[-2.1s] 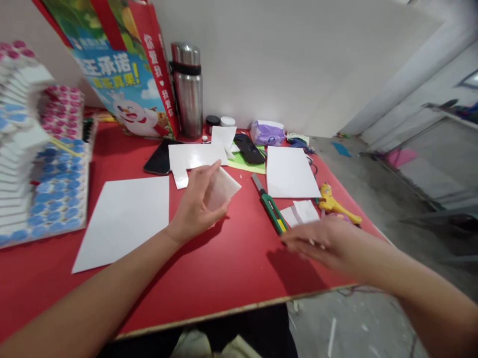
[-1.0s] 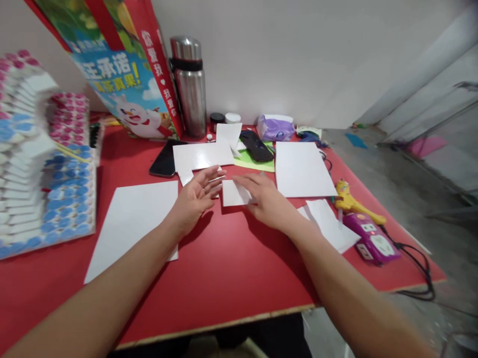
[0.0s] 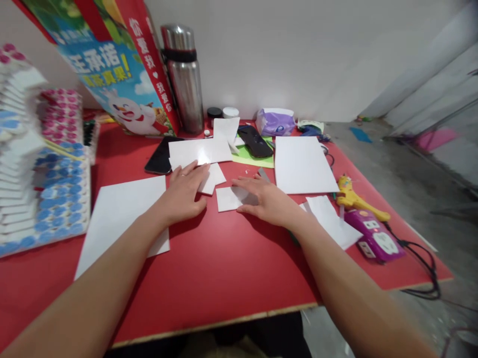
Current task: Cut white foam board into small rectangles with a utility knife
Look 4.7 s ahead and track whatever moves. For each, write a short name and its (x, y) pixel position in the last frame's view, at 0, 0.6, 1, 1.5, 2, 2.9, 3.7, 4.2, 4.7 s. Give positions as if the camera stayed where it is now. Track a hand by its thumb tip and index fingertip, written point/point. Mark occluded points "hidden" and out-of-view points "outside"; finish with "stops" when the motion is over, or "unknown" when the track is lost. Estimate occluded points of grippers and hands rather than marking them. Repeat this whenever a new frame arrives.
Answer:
white foam board rectangle: (232, 198) (232, 198) (230, 198) (232, 172) (244, 177) (243, 177) (232, 191) (235, 186) (242, 177)
small white foam piece: (213, 178) (212, 191) (219, 188) hidden hidden (198, 178) (204, 182) (208, 182) (217, 183)
left hand: (206, 198)/(214, 169) (219, 206)/(223, 177) (231, 215)/(233, 178) (222, 194)/(217, 158) (232, 199)/(228, 162) (196, 167)/(192, 166) (206, 176)/(205, 166) (210, 179)/(207, 165) (223, 188)/(213, 174)
right hand: (239, 207)/(227, 182) (239, 207)/(228, 183) (238, 207)/(230, 176) (255, 171)/(257, 154) (231, 192)/(232, 179) (239, 183)/(241, 183) (235, 192)/(240, 195) (237, 185)/(242, 191) (237, 184)/(234, 178)

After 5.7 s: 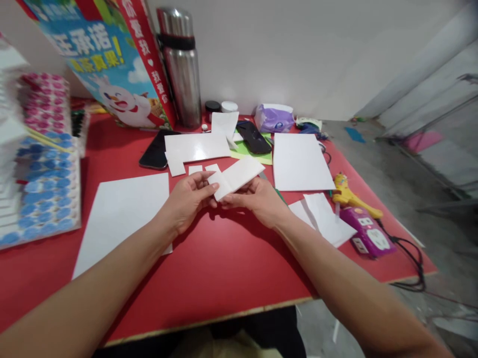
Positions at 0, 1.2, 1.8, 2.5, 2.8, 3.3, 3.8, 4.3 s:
white foam board rectangle: (239, 176) (246, 166) (275, 167) (364, 319) hidden hidden hidden hidden
small white foam piece: (217, 183) (213, 175) (182, 163) (192, 168) (191, 167) (182, 166) (185, 167) (188, 167)
narrow white foam piece: (212, 169) (212, 169) (212, 169) (212, 169) (212, 169) (214, 171) (200, 170) (200, 170)
left hand: (221, 184)/(218, 173) (217, 182)/(213, 175) (184, 158)/(180, 158) (196, 166)/(190, 155) (193, 166)/(186, 153) (182, 164)/(177, 151) unknown
right hand: (224, 199)/(221, 192) (244, 176)/(246, 172) (285, 149)/(284, 148) (293, 193)/(283, 186) (277, 200)/(271, 188) (215, 180)/(221, 173) (221, 160)/(222, 156) (280, 152)/(281, 145)

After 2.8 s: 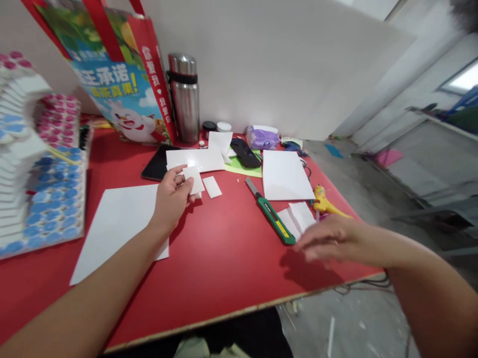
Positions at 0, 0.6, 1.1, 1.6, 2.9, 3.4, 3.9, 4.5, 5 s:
narrow white foam piece: (212, 186) (212, 183) (200, 182) (200, 182) hidden hidden hidden hidden hidden
large white foam board sheet: (286, 175) (286, 175) (286, 175) (286, 175) (285, 174) hidden hidden (245, 172) (231, 169)
green utility knife: (273, 216) (273, 216) (273, 216) (273, 216) (273, 216) (273, 216) (273, 216) (268, 209) (266, 205)
left hand: (195, 178)/(188, 166) (185, 176)/(180, 164) unknown
right hand: (267, 207)/(262, 197) (213, 191)/(218, 184) (219, 173)/(219, 170) (269, 166)/(269, 161) (291, 167)/(305, 164) unknown

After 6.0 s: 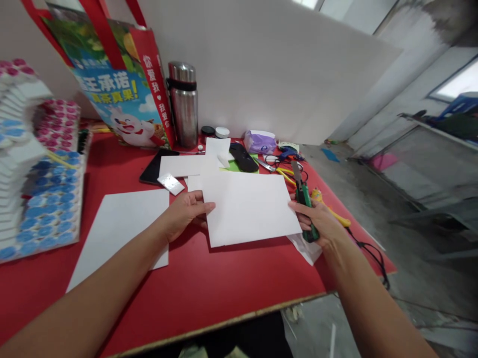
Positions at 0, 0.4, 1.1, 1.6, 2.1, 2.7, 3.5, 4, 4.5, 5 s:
large white foam board sheet: (249, 207) (255, 198) (243, 232) (238, 242) (251, 193) (250, 195) (253, 202) (242, 210) (243, 214) (243, 214)
green utility knife: (304, 203) (311, 199) (290, 200) (278, 196) (301, 203) (303, 207) (303, 200) (283, 191) (275, 185) (271, 184)
left hand: (219, 203)/(218, 202) (216, 203)/(223, 196) (210, 193)/(211, 184) (220, 208)/(222, 196) (212, 195)/(208, 181) (217, 203)/(217, 191) (208, 189)/(213, 190) (213, 204)/(213, 203) (223, 221)/(216, 224) (215, 220)/(211, 226)
right hand: (288, 204)/(292, 200) (302, 181)/(305, 192) (274, 209)/(278, 200) (264, 207)/(266, 196) (282, 206)/(294, 204) (286, 203)/(296, 208) (285, 199)/(292, 193) (273, 193)/(275, 190) (270, 192)/(270, 184) (270, 190)/(269, 180)

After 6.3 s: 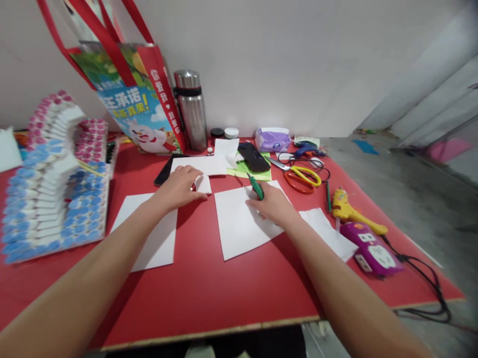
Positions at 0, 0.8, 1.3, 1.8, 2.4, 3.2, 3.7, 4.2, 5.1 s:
small white foam piece: (203, 184) (203, 187) (214, 195) (225, 203) (207, 193) (200, 188) stops
large white foam board sheet: (249, 218) (249, 218) (249, 218) (249, 218) (249, 218) (259, 217) (341, 207) (187, 186) (232, 234)
green utility knife: (256, 188) (257, 188) (257, 187) (256, 188) (257, 188) (268, 182) (261, 200) (253, 221) (282, 205)
white paper scraps: (329, 232) (329, 232) (329, 232) (329, 232) (329, 232) (329, 232) (329, 232) (233, 249) (303, 196)
left hand: (210, 197)/(205, 179) (210, 200)/(204, 190) (233, 203)/(217, 195) (220, 204)/(218, 191) (202, 196)/(208, 194) (229, 218)/(244, 208) (327, 168)/(315, 133) (210, 127)/(212, 134) (234, 204)/(240, 198)
right hand: (250, 201)/(256, 196) (250, 202)/(257, 196) (249, 202)/(256, 196) (249, 202)/(256, 196) (249, 202)/(255, 196) (255, 190)/(260, 188) unknown

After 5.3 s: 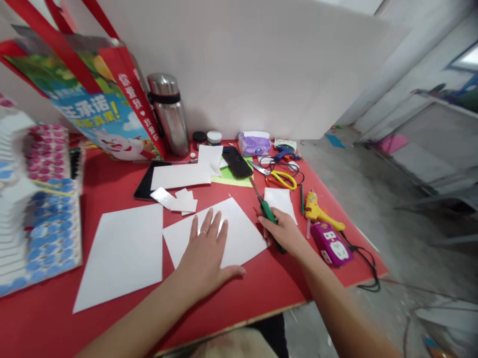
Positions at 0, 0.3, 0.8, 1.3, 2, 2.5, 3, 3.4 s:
large white foam board sheet: (215, 239) (217, 233) (217, 232) (216, 230) (212, 224) stops
green utility knife: (267, 212) (268, 214) (271, 215) (264, 216) (255, 209) (253, 207) stops
left hand: (243, 262)/(228, 220) (237, 261)/(231, 219) (236, 262)/(232, 220) (250, 251)/(240, 218) (248, 225)/(234, 199) (245, 221)/(234, 199) (243, 224)/(233, 201) (242, 226)/(232, 202)
right hand: (258, 217)/(260, 219) (258, 218)/(260, 221) (264, 217)/(263, 216) (262, 218)/(260, 200) (254, 211)/(248, 193) (250, 206)/(241, 188) (250, 209)/(240, 191) (249, 210)/(238, 194)

